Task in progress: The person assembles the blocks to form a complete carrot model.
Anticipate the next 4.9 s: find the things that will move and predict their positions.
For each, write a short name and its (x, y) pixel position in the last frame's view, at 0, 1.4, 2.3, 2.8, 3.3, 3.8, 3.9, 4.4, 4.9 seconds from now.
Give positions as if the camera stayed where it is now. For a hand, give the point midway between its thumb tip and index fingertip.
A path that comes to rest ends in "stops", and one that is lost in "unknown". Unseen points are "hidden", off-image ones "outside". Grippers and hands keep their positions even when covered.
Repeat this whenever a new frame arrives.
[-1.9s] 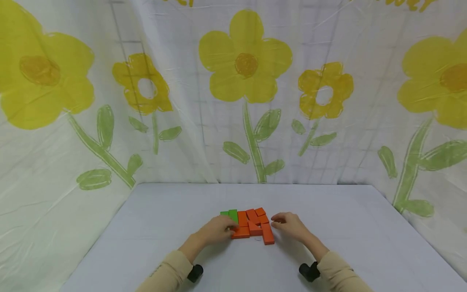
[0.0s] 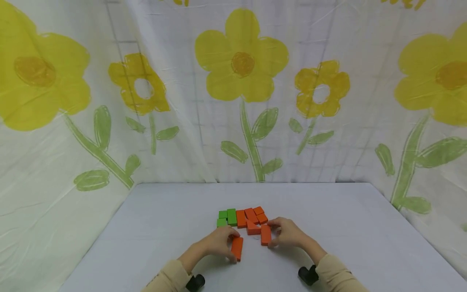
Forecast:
orange rectangular block: (266, 235) (254, 254) stops
orange rectangular block: (241, 218) (241, 218) (241, 218) (241, 218) (241, 218) (247, 220) (251, 227) (264, 253) (262, 255)
right hand: (265, 236) (252, 255) (249, 237) (237, 219) (237, 218) (243, 220) (249, 228) (260, 255) (263, 252)

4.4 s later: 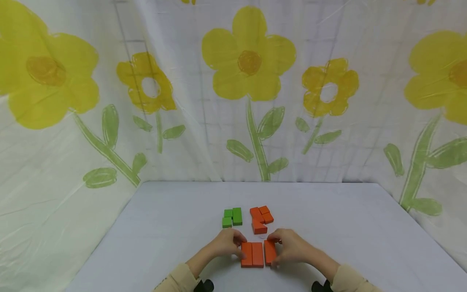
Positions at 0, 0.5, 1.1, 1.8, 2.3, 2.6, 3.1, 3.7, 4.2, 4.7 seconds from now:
small orange square block: (268, 218) (268, 218) (268, 218) (267, 218) (272, 218) (274, 222) (265, 255) (258, 285) (255, 280) (253, 273)
right hand: (265, 254) (268, 251) (269, 256) (267, 225) (270, 221) (272, 224) (262, 256) (253, 288) (251, 283) (250, 276)

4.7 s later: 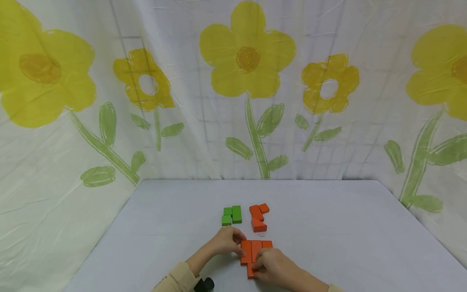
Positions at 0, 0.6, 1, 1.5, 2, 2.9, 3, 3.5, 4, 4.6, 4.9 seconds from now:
small orange square block: (263, 208) (263, 208) (264, 209) (268, 211) (271, 212) (269, 274) (270, 276) (267, 274) (264, 271) stops
right hand: (250, 274) (250, 258) (263, 210) (265, 215) (271, 214) (267, 275) (266, 277) (266, 279) (263, 276) (260, 245) (261, 213)

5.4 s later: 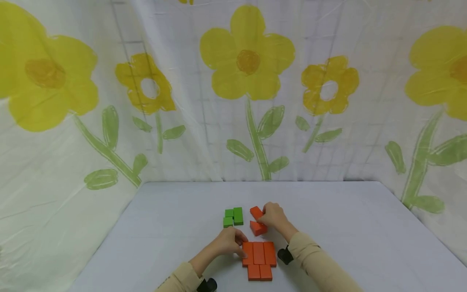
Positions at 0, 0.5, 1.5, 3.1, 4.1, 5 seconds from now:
orange rectangular block: (258, 214) (262, 217) (262, 288) (260, 285) stops
orange triangular block: (258, 228) (258, 228) (258, 228) (258, 228) (257, 227) (259, 284)
right hand: (258, 219) (264, 221) (264, 289) (259, 288) (255, 231) (257, 287)

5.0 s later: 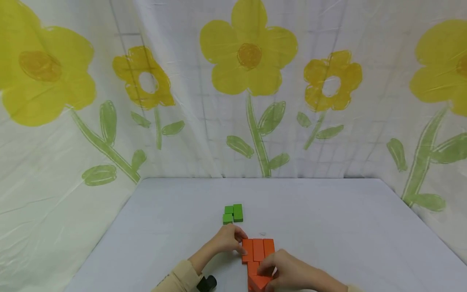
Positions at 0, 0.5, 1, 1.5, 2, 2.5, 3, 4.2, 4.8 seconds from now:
green rectangular block: (238, 213) (238, 213) (238, 213) (238, 213) (238, 212) (245, 225) (252, 227) (256, 233) (256, 234)
right hand: (257, 285) outside outside (253, 241) (241, 220) (244, 221) (253, 229) (254, 233) (255, 234)

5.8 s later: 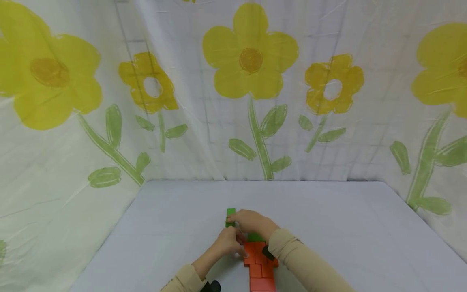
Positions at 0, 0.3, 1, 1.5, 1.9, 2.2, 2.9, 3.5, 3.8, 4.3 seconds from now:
small green square block: (230, 222) (238, 224) (241, 226) (240, 226) (241, 224) (245, 227) stops
small green square block: (231, 212) (231, 212) (231, 212) (231, 212) (231, 212) (231, 212) (231, 212) (231, 214) (238, 214) (247, 214)
right hand: (231, 223) (234, 224) (237, 226) (238, 229) (240, 226) (245, 226) (248, 221) (230, 217) (234, 216) (245, 215)

